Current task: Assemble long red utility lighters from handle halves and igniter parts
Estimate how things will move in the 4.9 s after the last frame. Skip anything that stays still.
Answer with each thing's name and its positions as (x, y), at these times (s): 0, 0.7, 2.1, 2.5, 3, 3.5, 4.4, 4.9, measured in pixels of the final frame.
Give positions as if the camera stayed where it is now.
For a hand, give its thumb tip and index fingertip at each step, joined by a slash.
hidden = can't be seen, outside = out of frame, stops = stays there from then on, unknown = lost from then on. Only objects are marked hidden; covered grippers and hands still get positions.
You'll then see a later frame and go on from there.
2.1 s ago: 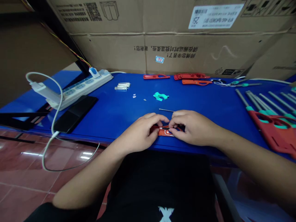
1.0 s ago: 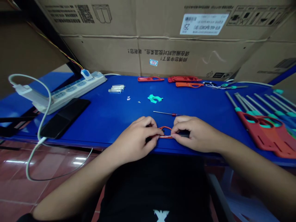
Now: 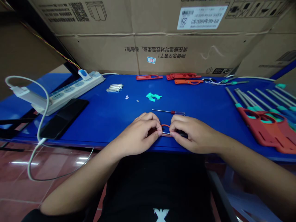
red lighter handle half with wires and metal nozzle: (166, 131) (167, 131) (168, 131) (168, 132) (167, 133) (167, 133) (170, 133) (173, 131)
left hand: (161, 132)/(161, 135) (164, 134)/(163, 135) (164, 136)/(166, 132) (163, 134)/(165, 137) (162, 137)/(162, 140) (161, 138)/(163, 139) (160, 138)/(171, 137) (161, 137)/(177, 133)
right hand: (173, 136)/(172, 137) (173, 136)/(173, 138) (173, 137)/(172, 137) (177, 137)/(173, 137) (174, 138)/(170, 140) (177, 138)/(171, 137) (181, 134)/(176, 138) (191, 132)/(184, 130)

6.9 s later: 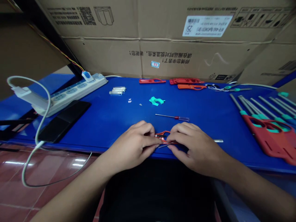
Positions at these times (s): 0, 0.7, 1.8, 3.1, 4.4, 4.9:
red lighter handle half with wires and metal nozzle: (166, 139) (164, 139) (165, 142) (166, 143) (163, 144) (163, 144)
left hand: (159, 145)/(164, 145) (158, 145)/(163, 144) (154, 145)/(155, 147) (155, 148)/(161, 150) (155, 150)/(159, 152) (157, 149)/(159, 153)
right hand: (171, 144)/(167, 144) (168, 144)/(164, 145) (169, 148)/(168, 149) (173, 147)/(170, 149) (170, 147)/(167, 150) (170, 147)/(167, 151)

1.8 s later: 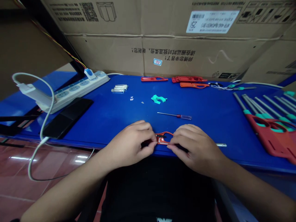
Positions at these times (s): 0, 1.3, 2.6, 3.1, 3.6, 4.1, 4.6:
left hand: (156, 143)/(157, 145) (157, 145)/(163, 148) (157, 147)/(161, 150) (159, 147)/(161, 150) (155, 147)/(162, 150) (148, 144)/(161, 147) (151, 141)/(163, 146)

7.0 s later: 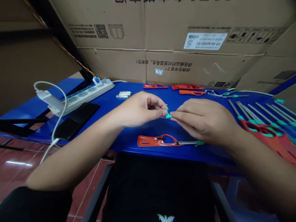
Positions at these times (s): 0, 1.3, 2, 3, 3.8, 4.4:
teal plastic trigger: (168, 115) (167, 142) (165, 144) stops
left hand: (168, 114)/(168, 114) (164, 150)/(168, 148) (159, 151)/(164, 144) (157, 154)/(162, 146) (156, 156)/(160, 145) (155, 156)/(161, 146)
right hand: (176, 119)/(171, 118) (177, 146)/(174, 149) (172, 147)/(171, 150) (173, 144)/(171, 149) stops

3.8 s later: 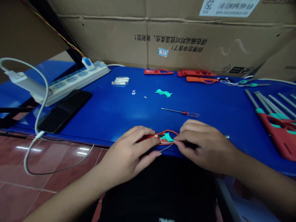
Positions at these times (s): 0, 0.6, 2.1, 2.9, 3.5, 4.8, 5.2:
left hand: (157, 153)/(163, 141) (156, 153)/(163, 142) (151, 148)/(166, 143) (152, 146)/(168, 143) (150, 145)/(170, 147) stops
right hand: (178, 140)/(176, 147) (179, 141)/(177, 147) (181, 145)/(174, 146) (178, 144)/(177, 148) (176, 143)/(177, 152) (183, 145)/(174, 145) (185, 148)/(181, 150)

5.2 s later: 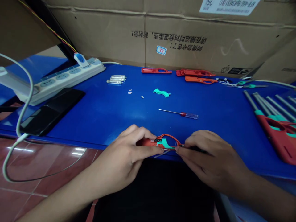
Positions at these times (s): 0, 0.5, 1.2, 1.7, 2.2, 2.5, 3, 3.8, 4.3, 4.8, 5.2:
red lighter handle half with wires and metal nozzle: (169, 145) (168, 145) (169, 146) (169, 146) (167, 143) (167, 145) (166, 144) (163, 141) (168, 141) stops
left hand: (145, 150)/(167, 151) (142, 151)/(169, 157) (144, 153)/(172, 155) (143, 154)/(172, 158) (145, 152)/(172, 156) (145, 152)/(173, 158) (147, 151)/(163, 149) (155, 144)/(166, 138) (154, 145)/(164, 146) stops
right hand: (184, 152)/(179, 154) (182, 150)/(178, 151) (182, 151)/(177, 153) (182, 151)/(177, 152) (173, 146)/(172, 153) (169, 148)/(171, 152) (172, 147)/(174, 151) (168, 142)/(173, 147) (177, 146)/(171, 144) (180, 146)/(174, 147) (179, 148)/(175, 147)

